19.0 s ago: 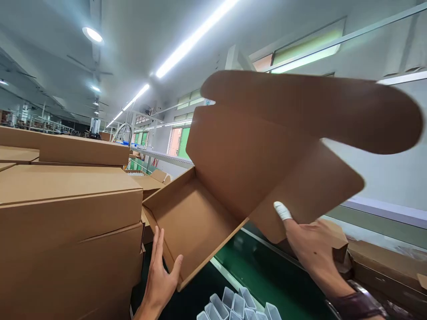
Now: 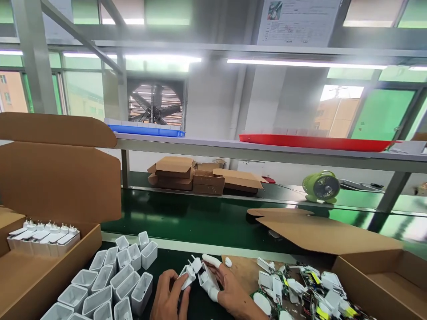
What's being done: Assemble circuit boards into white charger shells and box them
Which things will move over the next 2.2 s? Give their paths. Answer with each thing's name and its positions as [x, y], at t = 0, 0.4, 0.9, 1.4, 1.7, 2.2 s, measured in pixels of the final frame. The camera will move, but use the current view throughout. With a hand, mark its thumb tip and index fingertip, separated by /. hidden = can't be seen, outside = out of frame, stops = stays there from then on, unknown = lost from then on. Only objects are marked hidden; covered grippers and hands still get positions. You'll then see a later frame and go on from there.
white charger shell: [187, 276] [185, 280] [186, 293] stops
left hand: [183, 287]/[188, 277] [189, 281]/[187, 260] [210, 273]/[217, 277] [208, 271]/[219, 276] [216, 272]/[213, 270] [199, 286]/[206, 251]
right hand: [204, 293]/[200, 260] [210, 294]/[208, 253] [212, 308]/[206, 262] [213, 308]/[208, 275] [212, 308]/[210, 278] [208, 295]/[209, 257]

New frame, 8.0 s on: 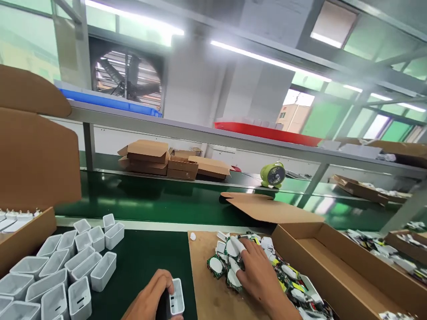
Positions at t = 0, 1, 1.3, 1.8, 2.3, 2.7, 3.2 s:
white charger shell: [175, 298] [157, 271] [153, 277] stops
circuit board with white plug cap: hidden [182, 253] [180, 252] [173, 265] [168, 271] stops
left hand: [173, 313]/[173, 297] [155, 290]/[152, 249] [154, 285]/[153, 249] [162, 286]/[161, 259] [151, 281]/[161, 255] stops
right hand: [243, 266]/[234, 252] [191, 261]/[183, 244] [192, 263]/[185, 243] [187, 282]/[180, 250] [181, 290]/[172, 254] [183, 292]/[171, 255] [183, 293]/[169, 261]

